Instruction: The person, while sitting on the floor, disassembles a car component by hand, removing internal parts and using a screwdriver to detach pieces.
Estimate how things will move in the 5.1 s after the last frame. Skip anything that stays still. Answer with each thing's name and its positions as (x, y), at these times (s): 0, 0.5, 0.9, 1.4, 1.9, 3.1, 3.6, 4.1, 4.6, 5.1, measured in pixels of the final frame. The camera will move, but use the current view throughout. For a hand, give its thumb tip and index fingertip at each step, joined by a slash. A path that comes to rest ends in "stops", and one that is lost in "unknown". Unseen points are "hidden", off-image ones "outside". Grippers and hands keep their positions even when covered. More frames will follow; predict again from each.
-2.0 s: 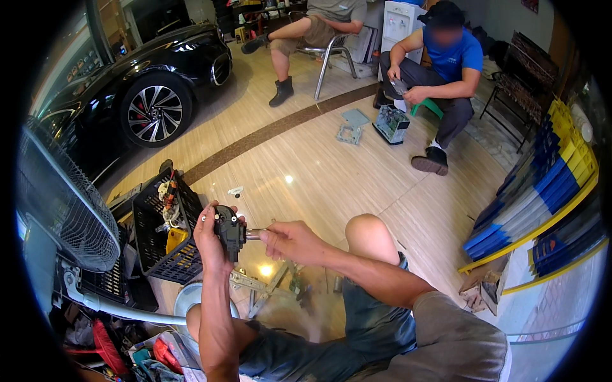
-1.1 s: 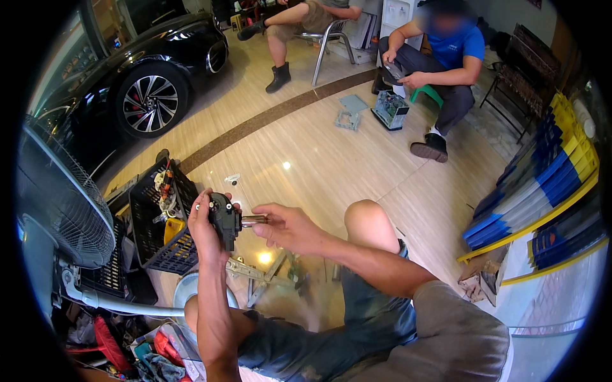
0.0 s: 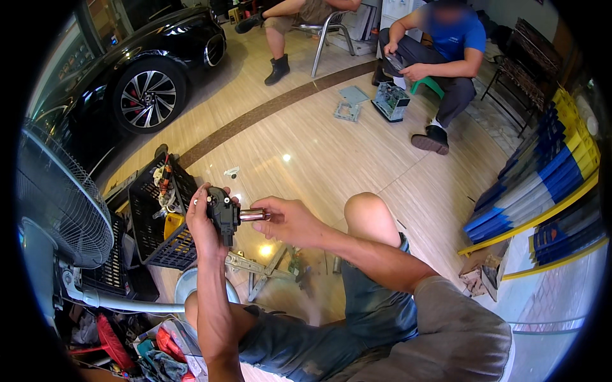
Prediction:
black plastic motor gearbox housing: (224, 214) (225, 214) (226, 216) (226, 214) (227, 214) (228, 210) stops
right hand: (256, 216)/(255, 215) (256, 221)/(256, 217) (257, 221)/(257, 219) (259, 220)/(254, 213) (261, 221)/(258, 216) (263, 216)/(257, 213) (265, 208)/(260, 206) (268, 209)/(272, 227) (270, 203)/(274, 230) (262, 218)/(261, 208)

